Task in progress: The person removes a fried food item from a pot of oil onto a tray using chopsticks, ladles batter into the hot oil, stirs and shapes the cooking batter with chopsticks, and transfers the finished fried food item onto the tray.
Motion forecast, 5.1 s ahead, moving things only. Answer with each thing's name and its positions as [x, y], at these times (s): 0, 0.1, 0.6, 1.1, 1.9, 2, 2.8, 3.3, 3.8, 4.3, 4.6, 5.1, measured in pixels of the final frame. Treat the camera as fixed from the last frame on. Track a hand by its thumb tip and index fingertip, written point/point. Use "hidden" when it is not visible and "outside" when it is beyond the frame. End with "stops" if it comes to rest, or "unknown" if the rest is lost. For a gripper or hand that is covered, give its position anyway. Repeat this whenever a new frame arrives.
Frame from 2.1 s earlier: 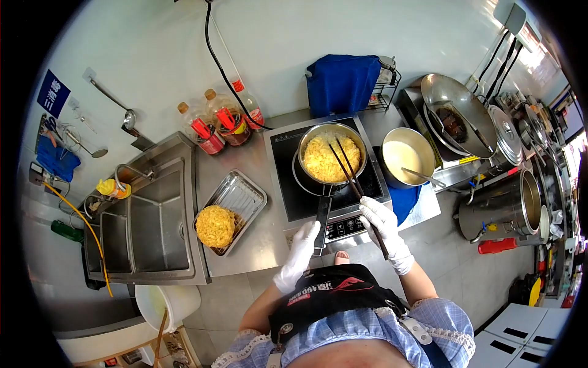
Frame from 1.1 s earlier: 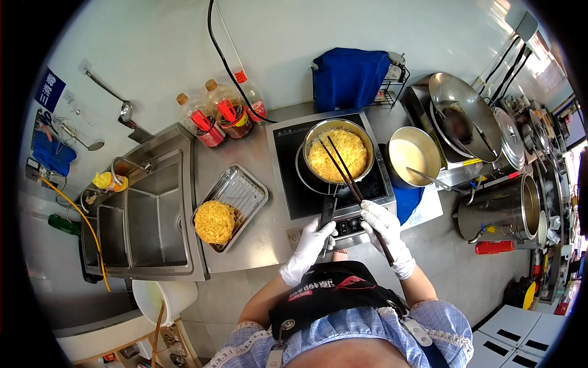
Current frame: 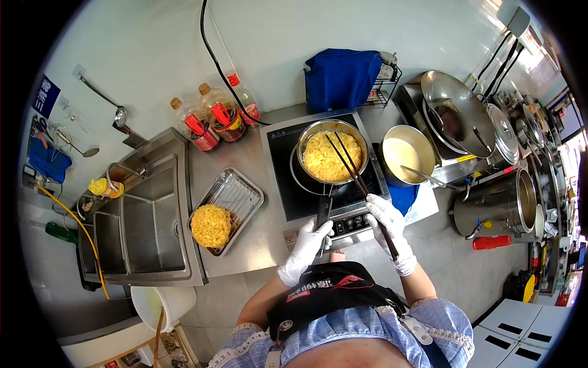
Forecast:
long dark chopsticks: hidden hidden [403, 185] [408, 197] [430, 193] [432, 193] [416, 186] [388, 202] [384, 197] [388, 197] [402, 194] [415, 190]
round golden fried cake: hidden hidden [330, 158] [330, 158] [330, 158] [330, 158] [329, 164] [330, 159] [330, 157] [331, 154] [339, 147] [346, 132]
left hand: [332, 223]/[330, 223] [332, 223]/[330, 223] [332, 222]/[331, 229] [331, 223]/[332, 228] [332, 230]/[331, 235] [332, 231]/[331, 236] [335, 235]/[333, 236] [335, 232]/[335, 234] [334, 229]/[334, 234] [334, 226]/[335, 232] [334, 224]/[334, 230] [314, 221]/[319, 225]

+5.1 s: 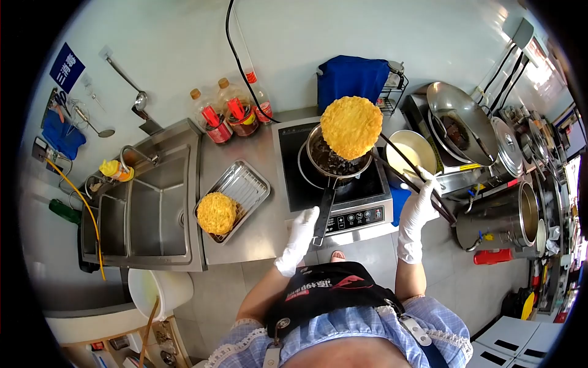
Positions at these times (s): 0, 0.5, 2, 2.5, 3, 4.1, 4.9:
long dark chopsticks: [412, 179] [416, 175] [420, 171] [418, 171] [418, 172] [410, 179] [419, 173]
left hand: [317, 209]/[321, 214] [278, 237]/[286, 239] [318, 229]/[323, 228] stops
right hand: [433, 180]/[423, 171] [436, 177]/[427, 167] [440, 172]/[431, 162] [438, 173]/[429, 164] [439, 174]/[431, 164] [429, 178]/[419, 170] [441, 177]/[431, 166]

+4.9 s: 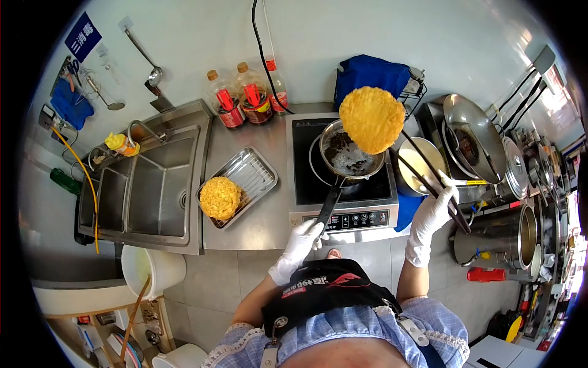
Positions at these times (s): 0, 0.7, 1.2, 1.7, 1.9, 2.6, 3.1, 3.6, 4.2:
long dark chopsticks: [432, 182] [426, 188] [425, 188] [417, 186] [407, 179] [259, 201] [254, 209] [259, 206] [262, 212]
round golden fried cake: [372, 120] [369, 129] [370, 134] [361, 139] [339, 126] [213, 191] [211, 197] [218, 195] [220, 197]
rectangular steel tray: [238, 187] [238, 187] [238, 187] [238, 187] [238, 187] [233, 188] [223, 185] stops
left hand: [321, 225]/[326, 225] [321, 225]/[325, 224] [320, 224]/[325, 224] [278, 234]/[285, 235] [239, 240]/[241, 239] [227, 227]/[227, 229] [238, 218]/[243, 218] stops
right hand: [453, 189]/[444, 177] [445, 192]/[437, 182] [444, 192]/[435, 183] [439, 189]/[430, 179] [432, 184]/[423, 173] [274, 195]/[270, 193] [267, 202]/[262, 201] [270, 202]/[267, 201] [275, 207]/[269, 208]

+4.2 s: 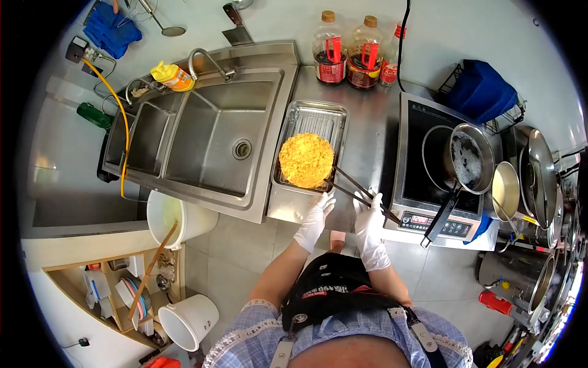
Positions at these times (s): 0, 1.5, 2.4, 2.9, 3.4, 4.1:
long dark chopsticks: [363, 195] [398, 211] [418, 220] [412, 219] [406, 218] [404, 218]
metal batter ladle: hidden [516, 220] [521, 214] [527, 224] [534, 239] [533, 252]
left hand: [326, 194]/[327, 194] [398, 193]/[402, 202] [418, 199]/[420, 206] [413, 198]/[413, 207] [409, 197]/[409, 203] [407, 197]/[408, 203]
right hand: [382, 195]/[370, 192] [492, 241]/[494, 235] [528, 213]/[523, 215] [533, 225]/[527, 226] [540, 239]/[534, 240] [541, 254]/[534, 255]

